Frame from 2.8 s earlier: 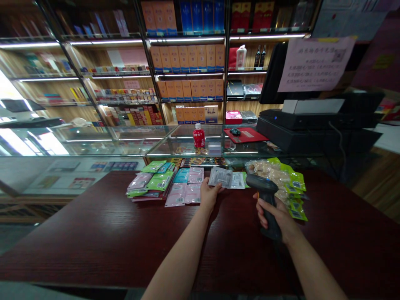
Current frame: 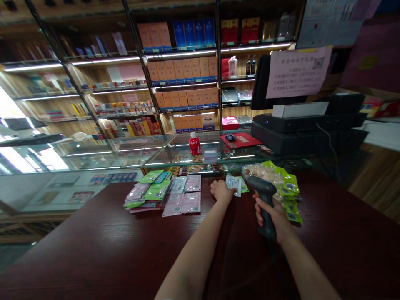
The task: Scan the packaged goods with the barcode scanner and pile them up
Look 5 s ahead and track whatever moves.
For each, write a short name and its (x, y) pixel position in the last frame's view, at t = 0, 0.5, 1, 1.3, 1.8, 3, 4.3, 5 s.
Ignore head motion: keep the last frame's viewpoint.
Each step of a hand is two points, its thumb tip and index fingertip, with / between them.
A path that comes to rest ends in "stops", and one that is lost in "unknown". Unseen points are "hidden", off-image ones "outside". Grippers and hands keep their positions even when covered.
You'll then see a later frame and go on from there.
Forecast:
black handheld barcode scanner: (265, 203) (260, 206) (252, 212) (250, 214) (254, 210) (264, 207) (266, 206) (269, 200)
silver-white flat packet: (234, 185) (221, 180) (217, 184) (216, 185) (217, 185) (173, 204) stops
left hand: (235, 189)/(224, 185) (218, 185)/(217, 183) (211, 185)/(211, 183) (210, 185)/(211, 183) (211, 186)/(211, 183) (172, 210)/(166, 208) (189, 212)/(189, 200) (238, 185)/(231, 184)
right hand: (255, 198)/(255, 196) (250, 205)/(249, 202) (243, 219)/(243, 213) (241, 222)/(243, 219) (245, 213)/(245, 208) (253, 206)/(254, 201) (254, 203)/(256, 199) (257, 197)/(259, 194)

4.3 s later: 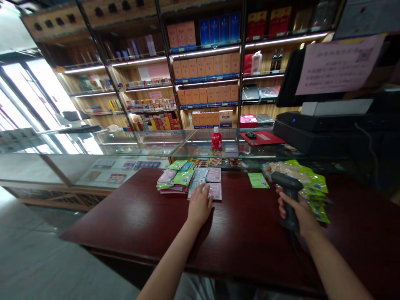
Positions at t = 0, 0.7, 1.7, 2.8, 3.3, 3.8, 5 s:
black handheld barcode scanner: (290, 197) (294, 192) (284, 196) (277, 198) (284, 198) stops
green flat packet: (258, 181) (259, 177) (239, 173) (234, 171) (228, 173) (214, 189) (211, 185)
left hand: (212, 196)/(212, 186) (259, 179)/(250, 177) (237, 179)/(233, 179) (232, 177)/(230, 176) (225, 176)/(221, 178) (210, 188)/(207, 185) (231, 192)/(229, 183)
right hand: (279, 193)/(279, 191) (282, 187)/(283, 187) (273, 193)/(273, 190) (267, 199)/(267, 197) (273, 195)/(274, 193) (272, 196)/(273, 194) (272, 191)/(275, 192)

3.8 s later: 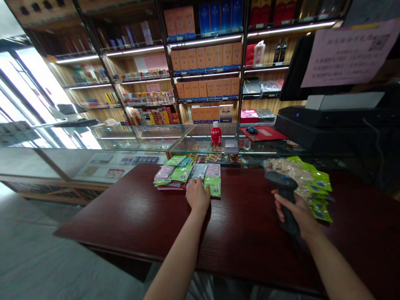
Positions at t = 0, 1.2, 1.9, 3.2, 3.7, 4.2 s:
black handheld barcode scanner: (286, 197) (287, 194) (347, 228) (382, 242) (326, 221) (294, 218)
clear snack pouch with lime-green top: hidden hidden (283, 162) hidden (266, 167) (248, 173)
left hand: (208, 185)/(206, 182) (230, 189)/(229, 181) (284, 176)/(282, 173) unknown
right hand: (273, 195)/(274, 193) (273, 190)/(276, 190) (327, 219)/(326, 215) (362, 226)/(355, 222) (309, 216)/(305, 209) (278, 214)/(279, 211)

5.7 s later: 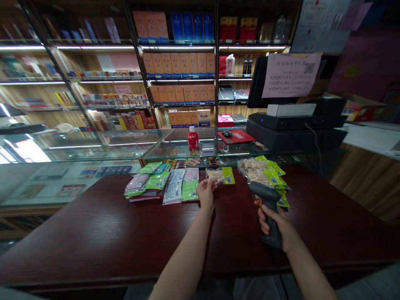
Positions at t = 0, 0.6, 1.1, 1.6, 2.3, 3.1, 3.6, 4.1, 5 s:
black handheld barcode scanner: (269, 210) (270, 211) (270, 212) (269, 212) (272, 209) (304, 216) (281, 206) (240, 188) (253, 189)
clear snack pouch with lime-green top: (221, 176) (189, 173) (177, 177) (176, 179) (176, 175) stops
clear snack pouch with lime-green top: hidden hidden hidden hidden (251, 165) (255, 166) (230, 169) (205, 171) (206, 170)
left hand: (213, 178)/(211, 181) (190, 179)/(185, 182) (180, 178)/(179, 178) (184, 184)/(178, 182) (217, 179)/(213, 171) (256, 180)/(250, 168) (229, 178)/(221, 170) (209, 180)/(203, 177) (209, 180)/(202, 175)
right hand: (261, 206)/(257, 203) (262, 207)/(258, 205) (261, 208)/(257, 206) (261, 208)/(257, 206) (265, 206)/(261, 204) (289, 211)/(288, 208) (268, 203)/(267, 199) (230, 187)/(231, 185) (246, 187)/(243, 185)

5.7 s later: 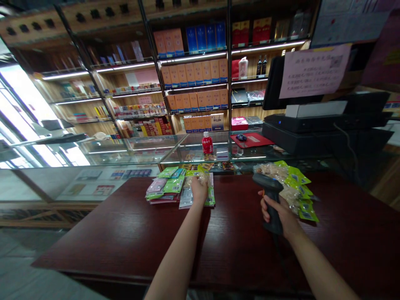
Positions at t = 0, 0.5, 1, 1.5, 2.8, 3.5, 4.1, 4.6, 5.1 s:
black handheld barcode scanner: (271, 199) (271, 199) (268, 199) (291, 202) (329, 212) (264, 191) (275, 193) (274, 194) (272, 197)
clear snack pouch with lime-green top: hidden hidden hidden (268, 170) (269, 172) (231, 173) (232, 175) (233, 173) (194, 183)
left hand: (205, 181)/(201, 178) (213, 186)/(212, 179) (216, 187)/(212, 178) (238, 188)/(240, 178) (272, 183)/(263, 178) (235, 184)/(230, 179) (236, 184)/(231, 179) (234, 184)/(227, 176) (201, 191)/(194, 187)
right hand: (263, 196)/(261, 194) (262, 197)/(260, 195) (260, 197)/(259, 195) (277, 198)/(280, 196) (311, 206)/(311, 204) (256, 189)/(255, 188) (266, 190)/(264, 190) (266, 190)/(263, 189) (263, 194)/(262, 192)

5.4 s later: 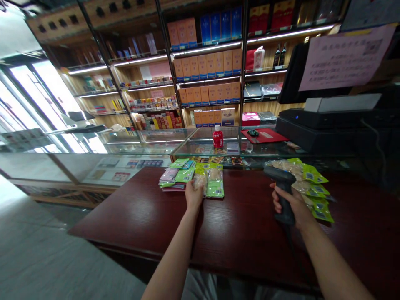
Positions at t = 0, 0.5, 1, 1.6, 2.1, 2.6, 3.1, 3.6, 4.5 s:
black handheld barcode scanner: (283, 191) (282, 191) (282, 191) (295, 194) (335, 204) (345, 207) (332, 202) (278, 190) (284, 196)
clear snack pouch with lime-green top: hidden hidden hidden (284, 163) (284, 163) (291, 161) (272, 158) (240, 171) (240, 171)
left hand: (202, 184)/(197, 180) (204, 186)/(204, 183) (212, 189)/(211, 182) (246, 184)/(245, 175) (287, 168)/(288, 162) (284, 165)/(291, 153) (270, 171)/(266, 167) (244, 182)/(240, 179) (244, 182)/(240, 180)
right hand: (274, 187)/(272, 186) (273, 188)/(272, 186) (273, 188)/(271, 186) (282, 190)/(283, 189) (320, 196)/(318, 196) (330, 197)/(328, 199) (316, 196)/(315, 196) (269, 185)/(268, 183) (273, 193)/(273, 193)

